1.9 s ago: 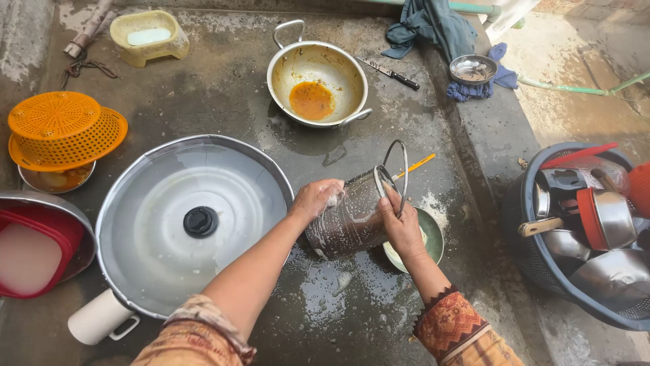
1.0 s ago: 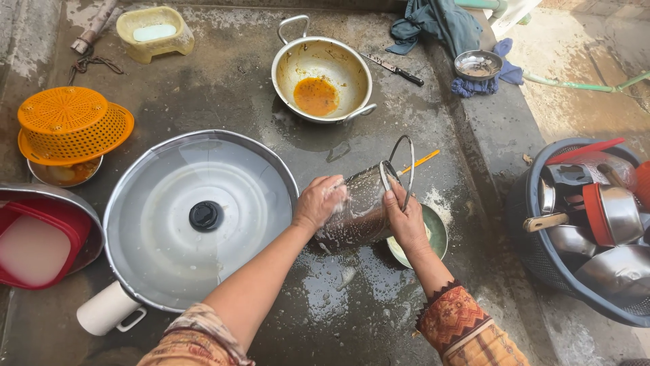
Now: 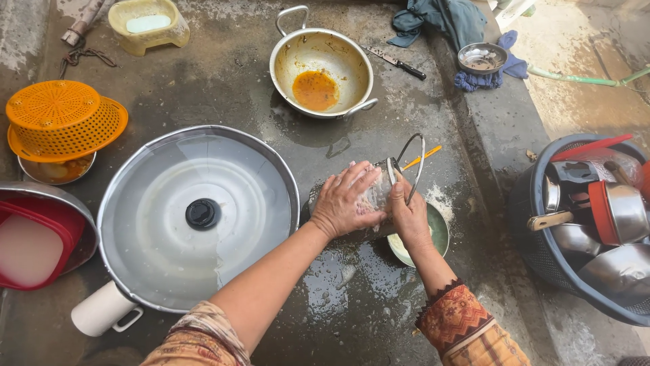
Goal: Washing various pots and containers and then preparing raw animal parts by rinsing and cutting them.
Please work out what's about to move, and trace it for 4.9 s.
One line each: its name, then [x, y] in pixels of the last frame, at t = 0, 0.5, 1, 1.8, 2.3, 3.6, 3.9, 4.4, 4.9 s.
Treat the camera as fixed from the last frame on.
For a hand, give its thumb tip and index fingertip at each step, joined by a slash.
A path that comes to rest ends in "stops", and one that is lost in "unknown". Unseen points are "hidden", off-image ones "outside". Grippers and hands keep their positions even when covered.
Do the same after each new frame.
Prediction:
steel pail with wire handle: [355, 200] [356, 210] [356, 206] [360, 201] [349, 208] [354, 229] [345, 229] [342, 231] [345, 223]
pink soapy scrubber: [370, 198] [367, 181] [334, 206] [341, 222] [323, 182] [324, 242] [346, 200] [364, 198] [351, 220]
left hand: [384, 218]/[376, 170] [374, 166]/[372, 164] [342, 203]/[332, 181] [360, 228]/[348, 186] [326, 172]/[325, 173] [342, 256]/[342, 213] [353, 189]/[352, 184] [381, 200]/[379, 170] [316, 204]/[310, 187]
right hand: [396, 182]/[393, 172] [386, 190]/[386, 175] [391, 186]/[387, 173] [393, 179]/[390, 168] [359, 239]/[369, 207] [380, 218]/[379, 232] [355, 239]/[363, 230] [350, 239]/[360, 234] [368, 211]/[368, 209]

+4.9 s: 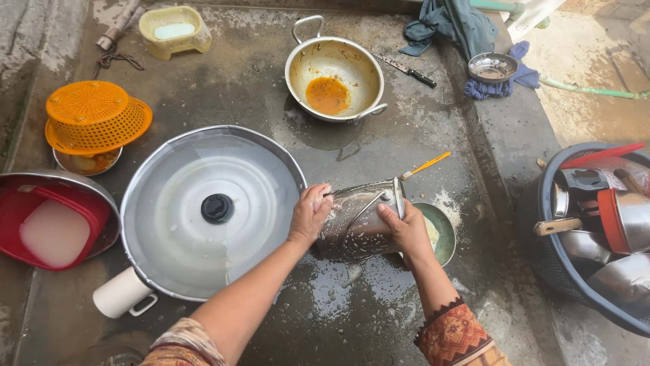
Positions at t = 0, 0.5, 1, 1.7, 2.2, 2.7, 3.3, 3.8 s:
steel pail with wire handle: [357, 219] [366, 220] [380, 224] [354, 237] [364, 205] [386, 161] [437, 152] [313, 178]
pink soapy scrubber: [363, 214] [344, 241] [343, 250] [351, 253] [308, 242] [327, 210] [425, 235] [425, 235]
left hand: [331, 199]/[325, 183] [351, 227]/[352, 187] [353, 244]/[362, 197] [365, 256]/[368, 240] [297, 199]/[317, 213] [319, 184]/[333, 198] [398, 215]/[403, 210] [307, 159]/[308, 150]
right hand: [381, 206]/[381, 205] [422, 209]/[407, 209] [429, 217]/[412, 211] [404, 218]/[392, 217] [420, 207]/[408, 204] [383, 187]/[397, 190] [429, 175]/[443, 177] [335, 161]/[341, 148]

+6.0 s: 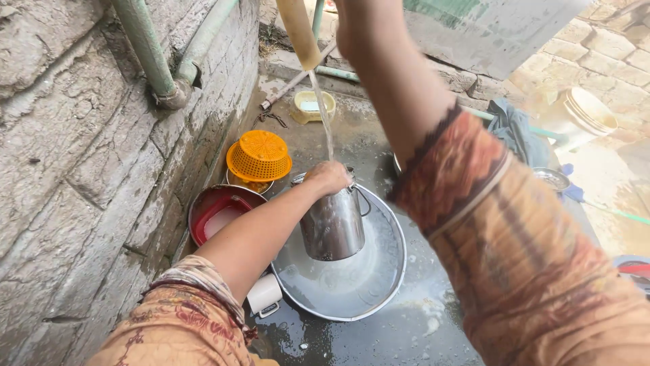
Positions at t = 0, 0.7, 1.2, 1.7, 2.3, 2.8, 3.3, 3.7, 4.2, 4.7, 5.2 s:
steel pail with wire handle: [330, 219] [324, 209] [316, 207] [326, 217] [326, 217] [326, 217] [318, 206] [320, 208] [320, 208] [320, 207] [345, 203]
left hand: [350, 182]/[341, 181] [341, 183]/[343, 187] [342, 168]/[340, 172] [364, 125]/[368, 141] [353, 125]/[364, 152] [353, 132]/[359, 122] [302, 199]/[306, 199] [302, 204]/[308, 201] [314, 199]/[312, 197] [316, 206]/[316, 197] [342, 157]/[344, 162]
right hand: outside [307, 124]/[318, 145] [338, 143]/[329, 143] [341, 139]/[322, 146] [309, 163]/[315, 164] [353, 132]/[339, 132] [325, 184]/[316, 184] [329, 184]/[318, 180] [331, 180]/[321, 179] [331, 178]/[319, 175] [383, 197]/[379, 193]

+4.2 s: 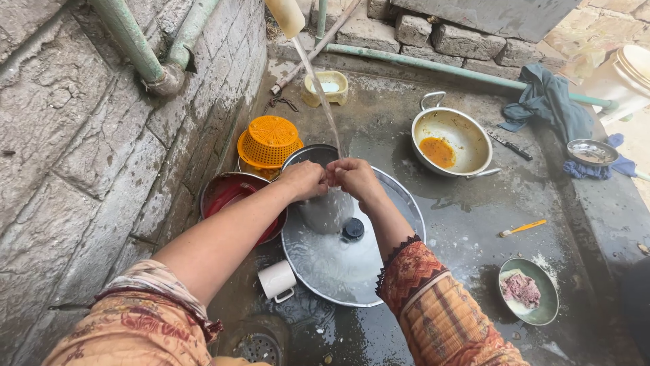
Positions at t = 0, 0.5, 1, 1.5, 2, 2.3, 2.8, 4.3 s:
steel pail with wire handle: [322, 200] [322, 199] [348, 194] [348, 184] [346, 192] [346, 187] stops
left hand: [321, 191]/[320, 188] [324, 197]/[325, 188] [347, 145]/[350, 151] [334, 124]/[333, 128] [340, 134]/[341, 141] [340, 132]/[340, 135] [341, 140]/[343, 145] [349, 137]/[345, 147]
right hand: [337, 170]/[328, 170] [336, 168]/[324, 165] [393, 185]/[389, 181] [408, 200]/[370, 183] [408, 199]/[359, 197] [391, 199]/[353, 201] [374, 204]/[342, 210] [390, 201]/[347, 201]

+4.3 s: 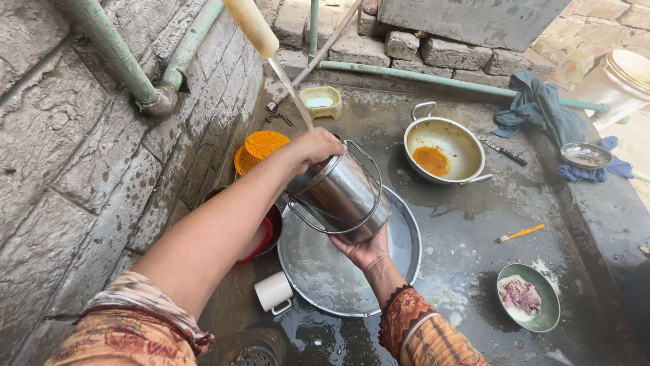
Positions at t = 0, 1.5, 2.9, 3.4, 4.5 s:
steel pail with wire handle: [340, 193] [313, 209] [316, 191] [309, 195] [342, 192]
left hand: [344, 148]/[342, 158] [325, 175]/[330, 175] [338, 132]/[350, 133] [340, 137]/[350, 138] [319, 173]/[307, 166]
right hand: [389, 209]/[347, 210] [325, 203]/[344, 173] [346, 171]/[341, 170] [320, 182]/[322, 170] [365, 230]/[351, 228]

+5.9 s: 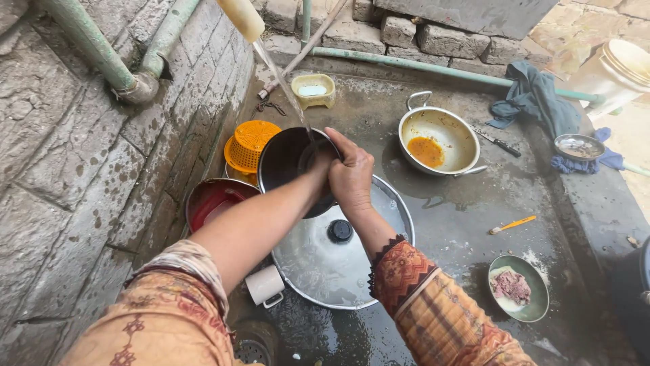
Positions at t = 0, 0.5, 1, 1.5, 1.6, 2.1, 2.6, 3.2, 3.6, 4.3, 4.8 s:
steel pail with wire handle: [297, 171] [304, 185] [304, 191] [339, 196] [334, 194] [326, 188] [327, 185] [335, 186] [321, 189] [301, 205] [300, 207]
left hand: [342, 167]/[341, 177] [348, 204]/[345, 210] [334, 208]/[330, 209] [323, 203]/[325, 201] [332, 164]/[336, 163] [318, 143]/[315, 152] [324, 138]/[326, 147] [329, 122]/[339, 129] [325, 121]/[337, 128] [303, 173]/[299, 158] [276, 175]/[279, 171]
right hand: [341, 160]/[330, 128] [344, 165]/[326, 140] [341, 170]/[326, 146] [369, 177]/[363, 158] [371, 179]/[364, 155] [359, 173]/[356, 151] [353, 206]/[349, 197] [353, 200]/[344, 195] [354, 195]/[348, 193] [311, 165]/[303, 156] [295, 159]/[291, 155]

